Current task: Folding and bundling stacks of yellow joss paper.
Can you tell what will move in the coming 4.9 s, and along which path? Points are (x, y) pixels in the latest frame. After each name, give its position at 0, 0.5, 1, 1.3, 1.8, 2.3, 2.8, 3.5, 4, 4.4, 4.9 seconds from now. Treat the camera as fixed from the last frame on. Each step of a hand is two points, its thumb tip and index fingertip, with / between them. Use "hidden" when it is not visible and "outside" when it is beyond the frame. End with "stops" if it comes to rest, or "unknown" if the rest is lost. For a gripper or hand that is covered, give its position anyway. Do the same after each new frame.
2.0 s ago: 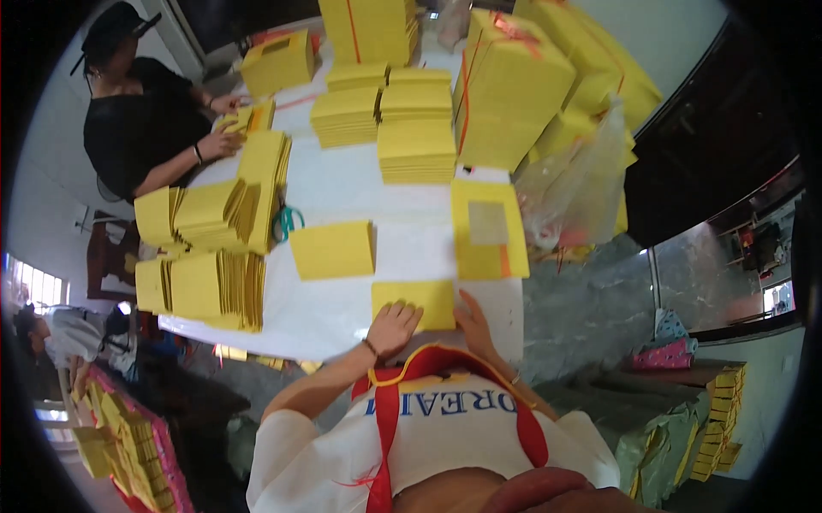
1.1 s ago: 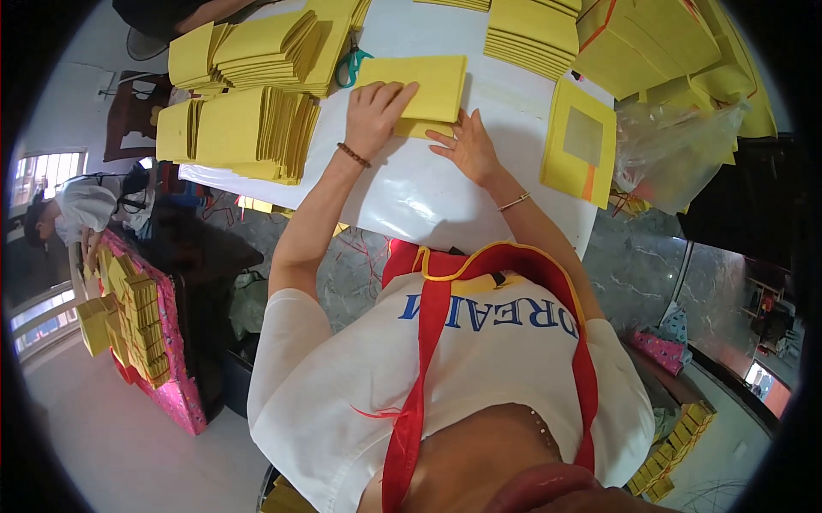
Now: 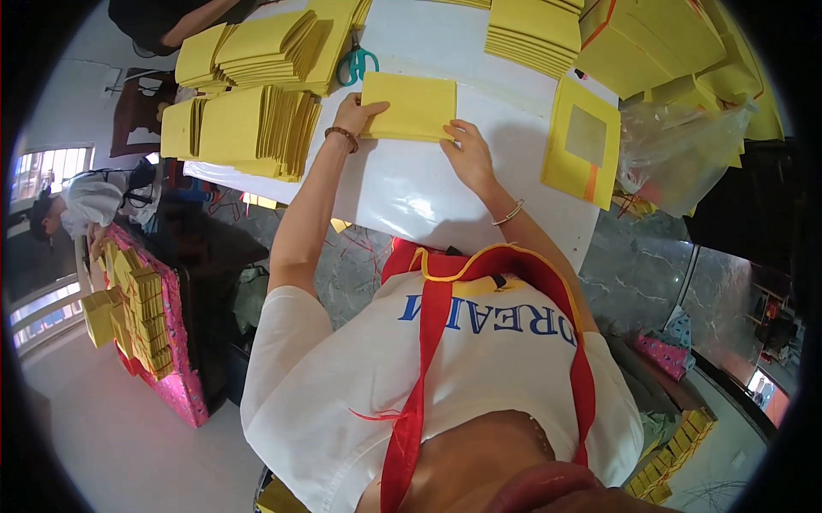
small pile of folded yellow joss paper: (408, 108) (438, 105) (441, 65) (435, 67) (443, 67) (444, 64) (468, 56) stops
left hand: (388, 108)/(374, 100) (415, 122)/(411, 94) (410, 75)/(388, 49) (408, 76)/(386, 50) (453, 76)/(454, 56) (448, 72)/(448, 53) outside unknown
right hand: (442, 141)/(446, 129) (459, 135)/(471, 104) (458, 93)/(484, 68) (456, 94)/(467, 71) (460, 92)/(469, 71) (570, 71)/(558, 63) (711, 17)/(705, 9) outside unknown

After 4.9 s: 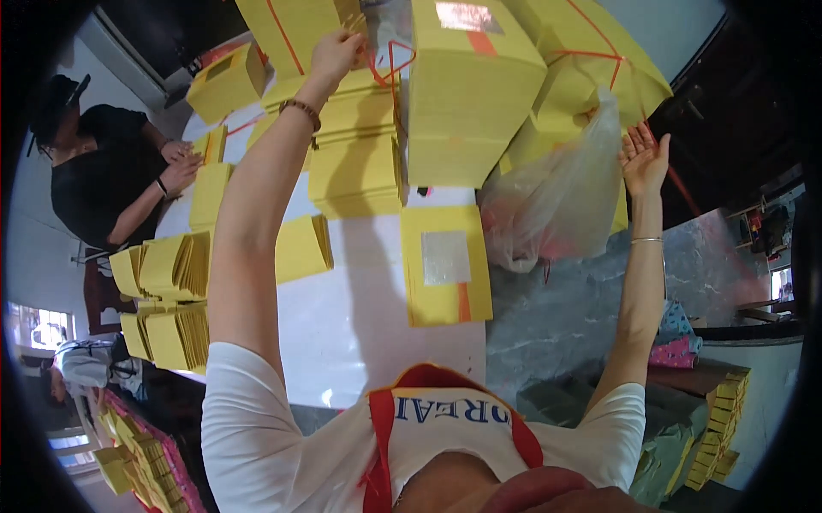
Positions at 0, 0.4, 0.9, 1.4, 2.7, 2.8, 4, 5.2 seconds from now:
red plastic tying string: (392, 62) (386, 122) (371, 133) stops
thick stack of yellow joss paper with silver foil: (473, 74) (473, 74) (473, 74) (479, 102) (473, 97) (473, 96) (467, 58) (293, 221)
left hand: (364, 38)/(364, 41) (403, 38)/(405, 12) (426, 153)/(442, 139) (438, 129)/(459, 101) (449, 134)/(490, 113) (449, 134)/(489, 114) outside/(435, 1) (170, 274)/(185, 199)
right hand: (663, 135)/(643, 125) (499, 189)/(491, 180) (449, 178)/(457, 140) (453, 177)/(457, 139) (456, 175)/(457, 143) (455, 175)/(456, 143) (481, 114)/(453, 104) (460, 233)/(367, 225)

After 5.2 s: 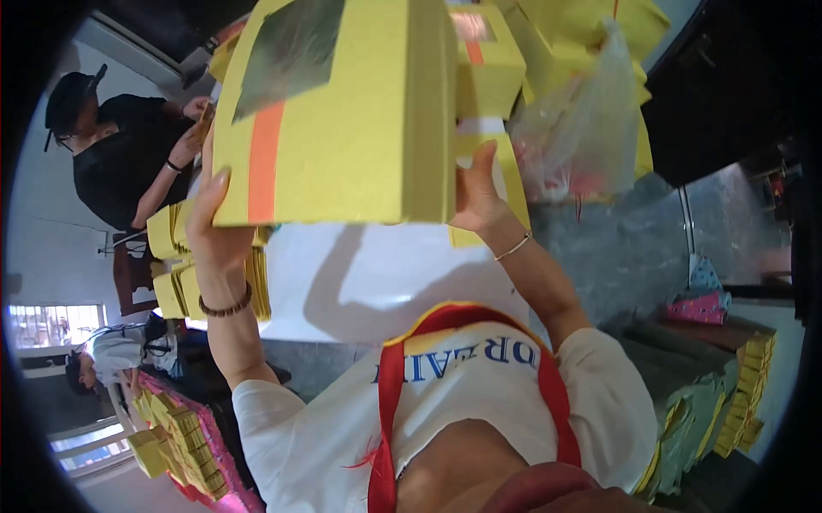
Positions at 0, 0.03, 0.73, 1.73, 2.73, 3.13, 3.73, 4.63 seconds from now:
red plastic tying string: (397, 57) (397, 57) (397, 57) (397, 57) (404, 62) (419, 64) (404, 66) (465, 15)
thick stack of yellow joss paper with silver foil: (337, 109) (332, 135) (383, 273) (394, 271) stops
left hand: (214, 167)/(227, 114) (218, 209)/(223, 149) (354, 335)/(332, 291) (336, 308)/(307, 271) (369, 60)/(369, 52) (372, 86)/(377, 74) (344, 81)/(351, 71) outside
right hand: (490, 127)/(402, 130) (486, 149)/(399, 153) (451, 280)/(418, 287) (504, 227)/(494, 237) (510, 112)/(499, 114) (510, 93)/(492, 94) (510, 51)/(502, 47) (439, 9)/(428, 8)

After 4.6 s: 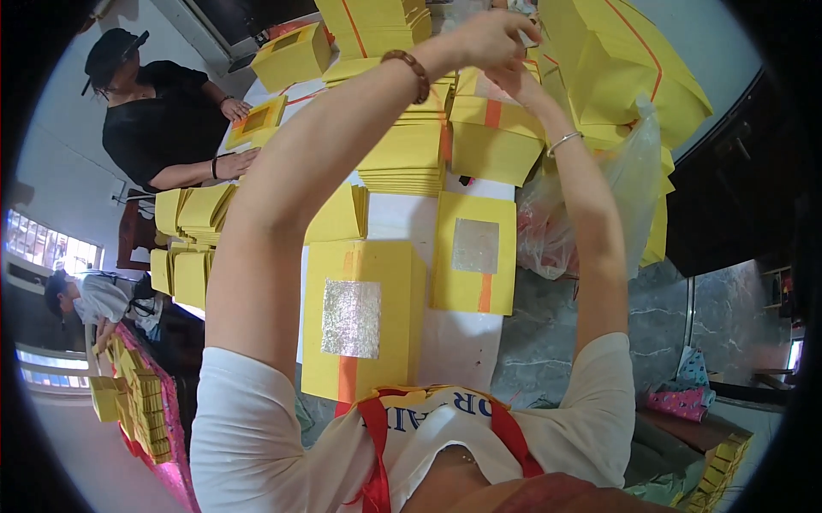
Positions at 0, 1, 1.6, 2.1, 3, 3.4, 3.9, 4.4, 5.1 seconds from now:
small pile of folded yellow joss paper: (339, 214) (339, 214) (339, 214) (339, 214) (339, 214) (339, 214) (339, 214) (323, 218) (292, 247)
red plastic tying string: (495, 77) (504, 79) (490, 73) (490, 62) (494, 105) (438, 167) stops
thick stack of yellow joss paper with silver foil: (360, 318) (360, 318) (360, 318) (360, 318) (360, 318) (360, 318) (378, 313) (397, 312) (398, 311)
left hand: (534, 46)/(535, 41) (474, 74)/(470, 52) (480, 65)/(489, 63) (465, 55)/(469, 47) (436, 94)/(440, 80) (297, 226)/(319, 209) (332, 287)/(345, 271) (346, 233)/(355, 207) (327, 249)/(339, 228)
right hand: (476, 64)/(467, 59) (503, 67)/(493, 66) (503, 61)/(498, 52) (509, 57)/(503, 49) (549, 111)/(538, 81) (454, 272)/(442, 255) (441, 303)/(430, 293) (450, 332)/(437, 319) (455, 326)/(440, 315)

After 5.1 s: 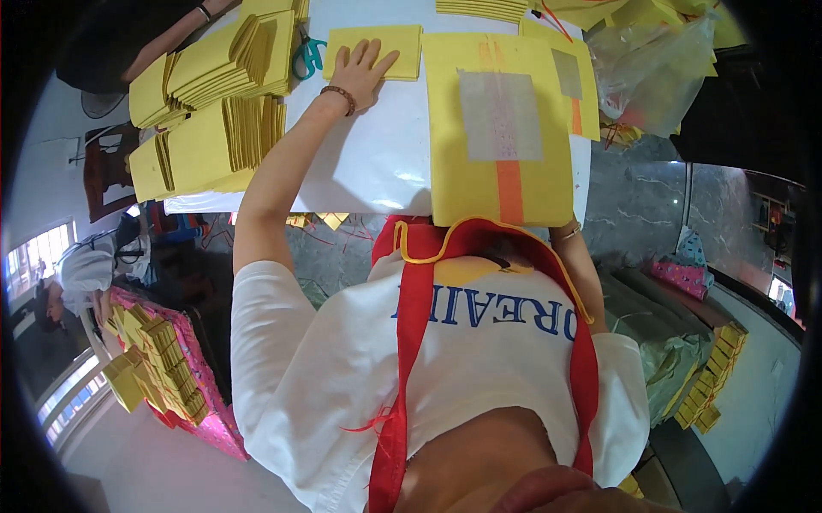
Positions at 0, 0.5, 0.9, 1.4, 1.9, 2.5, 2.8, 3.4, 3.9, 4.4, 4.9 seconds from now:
thick stack of yellow joss paper with silver foil: (498, 128) (494, 123) (493, 116) (498, 132) (497, 136) (497, 135) (496, 139) (493, 153) (496, 54) stops
thin sheaf of yellow joss paper: hidden hidden hidden hidden hidden (499, 137) (500, 130) (499, 128) (500, 124) (498, 118) (507, 147)
left hand: (377, 79)/(395, 52) (417, 104)/(436, 101) (419, 91)/(449, 100) (402, 103)/(416, 71) (412, 104)/(417, 70) (467, 199)/(476, 179) (471, 181)/(468, 172) (463, 168)/(457, 164) (467, 175)/(469, 158) (447, 144)/(466, 123) (445, 172)/(467, 143)
right hand: (558, 145)/(532, 137) (551, 141)/(526, 134) (547, 133)/(519, 129) (604, 166)/(559, 120) (567, 186)/(540, 138) (548, 204)/(531, 174) (526, 207)/(529, 179) (551, 203)/(538, 174) (547, 168)/(542, 143) (544, 170)/(543, 146) (555, 189)/(545, 162)

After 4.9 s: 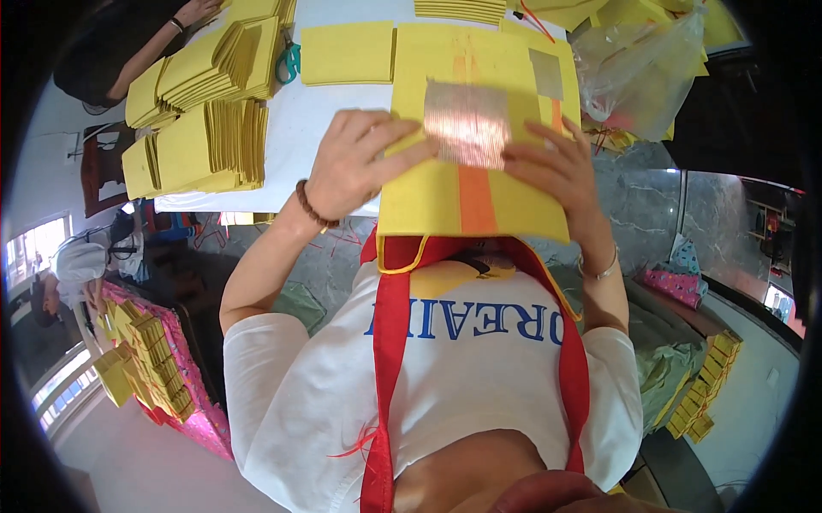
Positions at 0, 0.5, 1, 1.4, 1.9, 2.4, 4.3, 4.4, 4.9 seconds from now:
thick stack of yellow joss paper with silver foil: (465, 54) (465, 54) (465, 54) (465, 54) (465, 54) (465, 54) (465, 54) (463, 114) (461, 118)
thin sheaf of yellow joss paper: (469, 144) (473, 124) (471, 125) (470, 123) (470, 124) (474, 123) (370, 1) (346, 27) (359, 50)
left hand: (405, 171)/(425, 141) (420, 130)/(422, 121) (417, 129)/(412, 132) (413, 123)/(412, 141) (411, 123)/(409, 137) (489, 158)/(510, 110) (355, 34)/(366, 0) (342, 44)/(358, 19) (357, 71)/(378, 47)
right hand: (523, 187)/(510, 158) (524, 151)/(531, 109) (517, 144)/(522, 127) (520, 141)/(525, 134) (507, 149)/(520, 135) (505, 144)/(518, 138) (578, 141)/(585, 113) (542, 154)/(554, 116) (522, 165)/(533, 126)

